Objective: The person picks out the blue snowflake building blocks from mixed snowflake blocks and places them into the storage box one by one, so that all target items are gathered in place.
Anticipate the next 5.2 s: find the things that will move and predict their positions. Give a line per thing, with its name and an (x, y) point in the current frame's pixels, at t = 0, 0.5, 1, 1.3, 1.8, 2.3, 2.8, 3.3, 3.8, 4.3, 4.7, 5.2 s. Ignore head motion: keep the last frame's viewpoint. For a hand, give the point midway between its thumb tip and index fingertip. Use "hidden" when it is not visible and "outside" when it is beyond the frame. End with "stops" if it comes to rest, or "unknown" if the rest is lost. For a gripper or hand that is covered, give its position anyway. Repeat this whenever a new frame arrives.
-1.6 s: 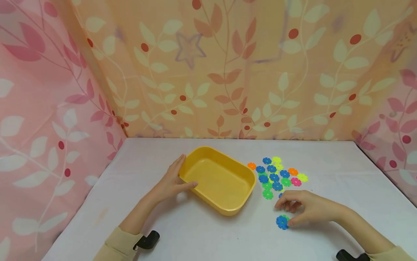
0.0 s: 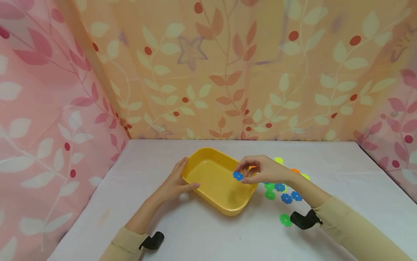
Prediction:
blue snowflake block: (238, 175) (199, 159) (195, 174) (194, 178) stops
right hand: (239, 177) (199, 161) (196, 175) (194, 180) (193, 180) (192, 175) (211, 147) (252, 162) (276, 179) (281, 188) stops

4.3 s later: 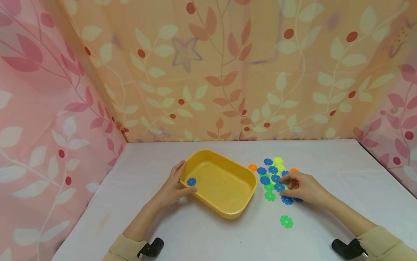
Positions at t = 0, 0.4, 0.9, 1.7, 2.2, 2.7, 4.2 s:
blue snowflake block: (280, 187) (279, 188) (279, 187) (251, 166) (214, 156) (197, 151) (199, 174)
right hand: (281, 189) (280, 190) (279, 190) (251, 169) (215, 158) (197, 153) (198, 175)

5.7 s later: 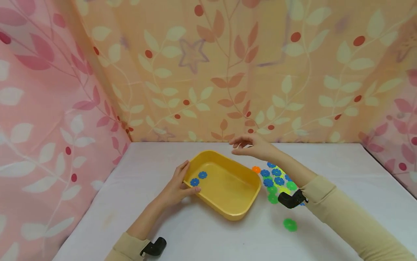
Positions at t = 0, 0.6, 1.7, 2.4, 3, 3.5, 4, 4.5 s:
blue snowflake block: (268, 183) (268, 183) (268, 183) (268, 182) (268, 182) (267, 183) (263, 167) (217, 173)
right hand: (231, 149) (272, 178) (270, 184) (270, 184) (269, 184) (268, 183) (265, 167) (220, 172)

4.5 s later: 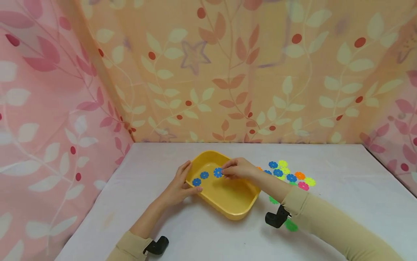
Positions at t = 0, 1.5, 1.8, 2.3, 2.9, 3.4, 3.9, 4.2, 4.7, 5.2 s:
right hand: (221, 171) (215, 177) (215, 174) (212, 178) (214, 171) (246, 156) (280, 175) (281, 184) stops

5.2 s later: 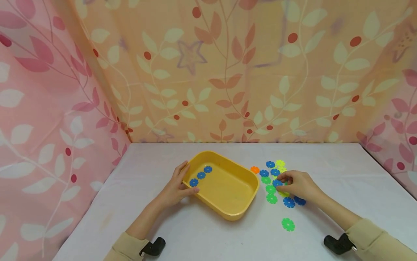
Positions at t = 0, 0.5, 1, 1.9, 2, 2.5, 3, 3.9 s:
blue snowflake block: (278, 183) (276, 181) (246, 162) (200, 175) (200, 179) (200, 187) (202, 189) (203, 190)
right hand: (276, 186) (275, 184) (245, 164) (200, 176) (199, 181) (199, 192) (201, 191) (200, 161)

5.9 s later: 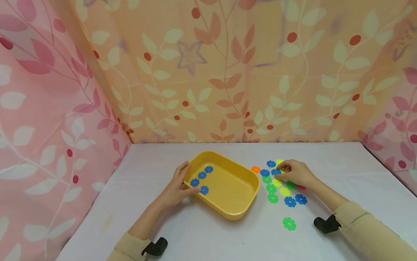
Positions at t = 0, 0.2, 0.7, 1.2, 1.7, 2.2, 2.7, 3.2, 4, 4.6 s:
blue snowflake block: (276, 173) (276, 172) (266, 164) (229, 167) (213, 179) (211, 182) stops
right hand: (276, 174) (276, 174) (265, 165) (229, 170) (212, 181) (210, 183) (210, 183) (210, 183) (236, 156) (265, 165)

